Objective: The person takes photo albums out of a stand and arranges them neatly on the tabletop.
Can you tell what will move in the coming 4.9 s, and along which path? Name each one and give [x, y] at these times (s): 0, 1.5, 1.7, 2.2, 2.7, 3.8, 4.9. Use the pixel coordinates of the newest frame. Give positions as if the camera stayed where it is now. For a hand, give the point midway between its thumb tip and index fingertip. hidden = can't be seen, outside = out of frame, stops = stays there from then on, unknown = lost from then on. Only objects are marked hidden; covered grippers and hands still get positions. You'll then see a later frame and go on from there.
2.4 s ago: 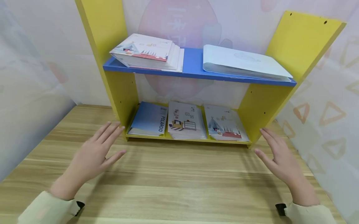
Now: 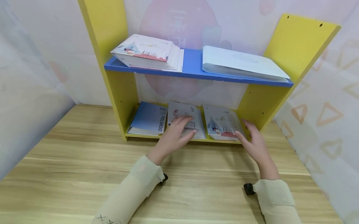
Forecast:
left hand: [190, 124] [207, 124] [206, 124] [204, 124] [204, 125] [204, 127] [207, 131]
right hand: [234, 126] [229, 130] [230, 130] [231, 130] [231, 134] [231, 134] [234, 136]

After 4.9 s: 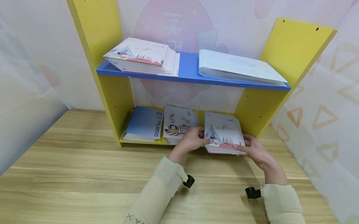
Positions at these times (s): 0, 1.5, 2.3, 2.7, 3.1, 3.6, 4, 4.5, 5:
white photo album with blue tent illustration: [223, 131] [222, 127] [217, 128] [214, 128] [210, 129] [205, 129] [199, 129] [196, 131] [190, 133]
left hand: [204, 135] [200, 131] [195, 133] [193, 135] [188, 135] [183, 134] [177, 135] [172, 138] [167, 141]
right hand: [232, 140] [233, 134] [229, 134] [226, 135] [222, 136] [216, 136] [211, 137] [208, 138] [203, 142]

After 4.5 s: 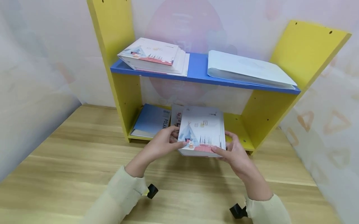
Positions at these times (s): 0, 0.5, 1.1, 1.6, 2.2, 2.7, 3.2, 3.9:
white photo album with blue tent illustration: [202, 130] [197, 132] [187, 135] [175, 138] [161, 136] [147, 140] [133, 145] [118, 149]
left hand: [179, 136] [174, 138] [164, 141] [152, 144] [135, 141] [120, 145] [107, 147] [90, 154]
right hand: [214, 138] [209, 142] [199, 145] [188, 145] [176, 144] [165, 148] [152, 152] [139, 155]

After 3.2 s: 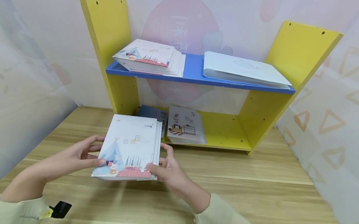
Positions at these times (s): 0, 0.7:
white photo album with blue tent illustration: [130, 146] [114, 151]
left hand: [103, 149] [86, 156]
right hand: [149, 153] [136, 157]

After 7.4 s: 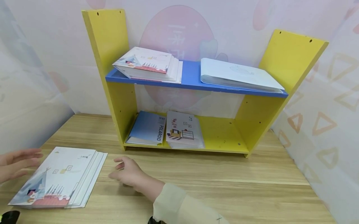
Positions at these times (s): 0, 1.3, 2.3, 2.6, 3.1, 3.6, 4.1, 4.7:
right hand: [106, 168] [139, 151] [168, 136] [177, 134] [195, 128] [201, 128] [199, 133] [196, 135]

